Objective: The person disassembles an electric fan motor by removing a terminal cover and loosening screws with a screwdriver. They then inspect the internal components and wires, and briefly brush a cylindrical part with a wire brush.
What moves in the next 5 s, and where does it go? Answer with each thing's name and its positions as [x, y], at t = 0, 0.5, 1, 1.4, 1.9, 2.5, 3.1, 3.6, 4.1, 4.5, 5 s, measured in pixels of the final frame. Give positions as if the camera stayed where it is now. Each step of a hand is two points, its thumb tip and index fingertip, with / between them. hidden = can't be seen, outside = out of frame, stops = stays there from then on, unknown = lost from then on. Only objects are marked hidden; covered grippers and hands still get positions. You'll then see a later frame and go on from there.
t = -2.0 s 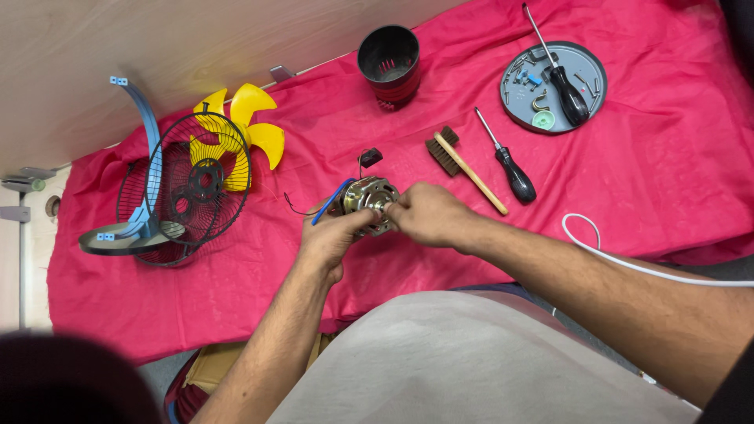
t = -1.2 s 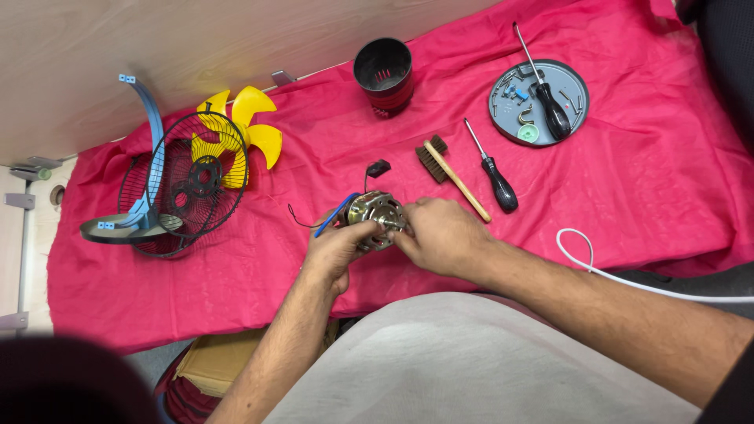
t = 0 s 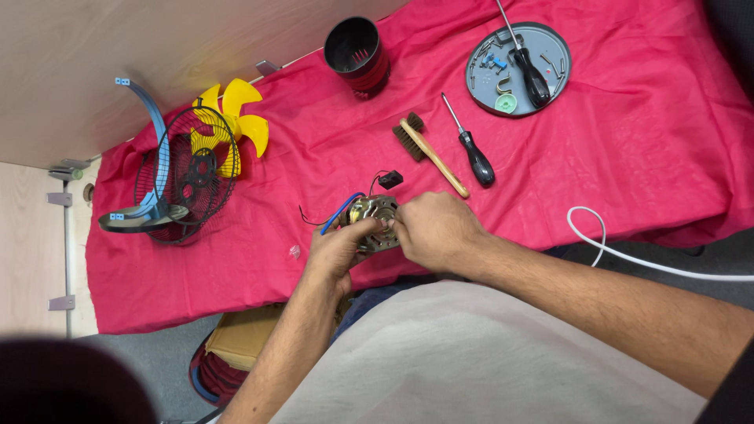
metal fan motor with wires: [373, 223] [360, 218] [332, 224] [299, 226] [298, 219] [318, 217] [315, 212] [345, 213] [344, 211] [336, 222] [346, 199]
left hand: [381, 224]/[375, 210] [367, 219]/[363, 208] [334, 227]/[334, 215] [303, 227]/[306, 215] [300, 222]/[303, 212] [315, 215]/[317, 214] [307, 210]/[321, 209] [327, 209]/[344, 201] [294, 192]/[335, 196] [298, 204]/[326, 205] [299, 199]/[324, 194]
right hand: [398, 225]/[412, 230] [381, 222]/[395, 218] [349, 224]/[366, 236] [317, 223]/[332, 227] [320, 217]/[333, 226] [418, 216]/[421, 209] [415, 196]/[424, 194] [359, 185]/[348, 204] [363, 193]/[349, 197] [359, 199]/[345, 200] [363, 175]/[353, 187]

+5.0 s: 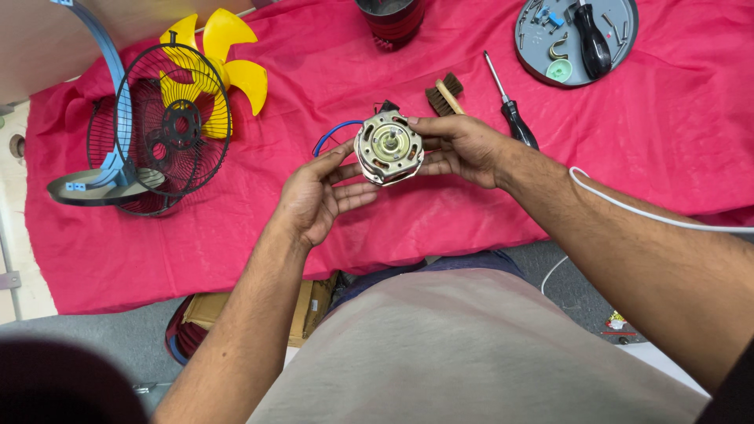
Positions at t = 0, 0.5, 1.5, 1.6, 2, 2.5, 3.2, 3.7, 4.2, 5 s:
metal fan motor with wires: [389, 148] [381, 148] [377, 148] [375, 156] [383, 150] [383, 159] [390, 172] [401, 173] stops
left hand: [338, 148]/[360, 141] [352, 133]/[370, 136] [302, 129]/[324, 134] [316, 133]/[338, 129] [337, 138]/[370, 140] [374, 188]/[364, 140] [357, 176]/[337, 147] [384, 182]/[377, 159] [391, 183]/[383, 158] [389, 184]/[384, 165]
right hand: [413, 120]/[395, 134] [407, 119]/[395, 138] [391, 175]/[379, 123] [388, 169]/[375, 134] [395, 125]/[381, 149] [395, 130]/[374, 136] [399, 153]/[391, 152] [411, 157]/[401, 146] [430, 138]/[407, 147] [416, 169]/[416, 152]

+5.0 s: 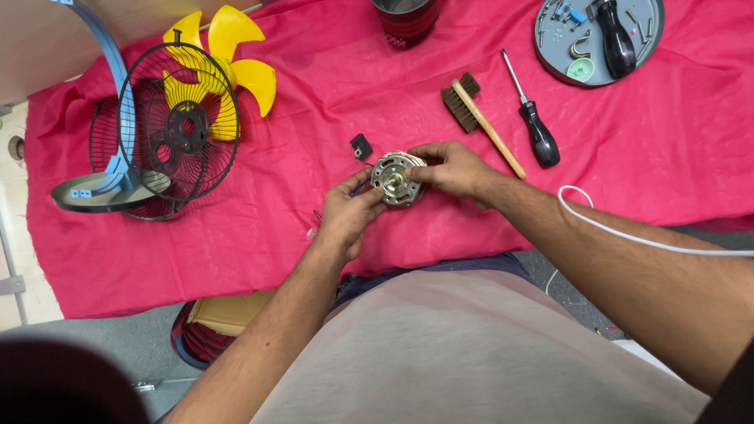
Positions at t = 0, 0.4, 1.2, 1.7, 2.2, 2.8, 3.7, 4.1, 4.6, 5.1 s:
metal fan motor with wires: [398, 179] [398, 173] [377, 167] [377, 167] [377, 167] [377, 167] [367, 171] [363, 174] [360, 182] [360, 182]
wooden-handled wire brush: [483, 122] [483, 122] [468, 95] [461, 103] [461, 103] [461, 103] [461, 103] [461, 103] [454, 115] [436, 101]
left hand: [381, 189]/[376, 169] [373, 184]/[365, 169] [344, 154]/[339, 141] [342, 162]/[339, 149] [354, 160]/[350, 149] [359, 151]/[355, 139] [352, 171]/[347, 159] [356, 170]/[349, 164] [279, 162]/[282, 161] [319, 90]/[308, 61]
right hand: [408, 174]/[407, 156] [416, 159]/[422, 147] [472, 128]/[483, 112] [418, 146]/[410, 136] [421, 141]/[418, 137] [508, 56]/[513, 43] [472, 129]/[493, 105] [460, 135]/[475, 106] [460, 150]/[471, 134] [442, 124]/[445, 124]

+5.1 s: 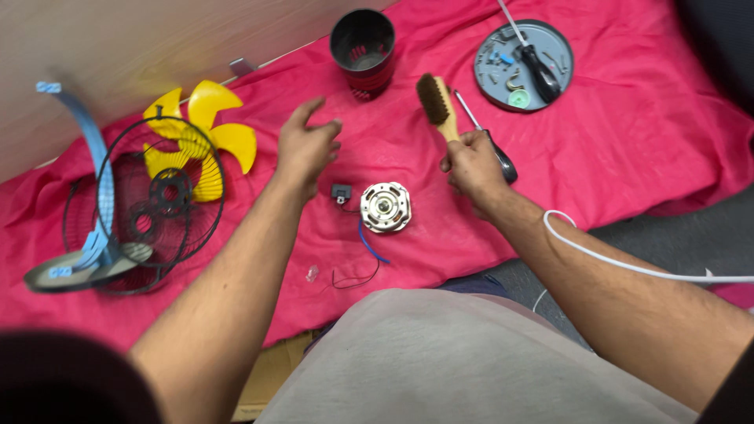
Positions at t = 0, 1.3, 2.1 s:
wooden-handled wire brush: [448, 124] [393, 64] [373, 116]
black and red cylindrical motor cover: [364, 53] [335, 120] [358, 146]
left hand: [336, 127]/[322, 104] [303, 119]/[313, 102] [369, 148]/[319, 92]
right hand: [452, 146]/[453, 146] [393, 90]/[397, 103] [396, 120]/[404, 113]

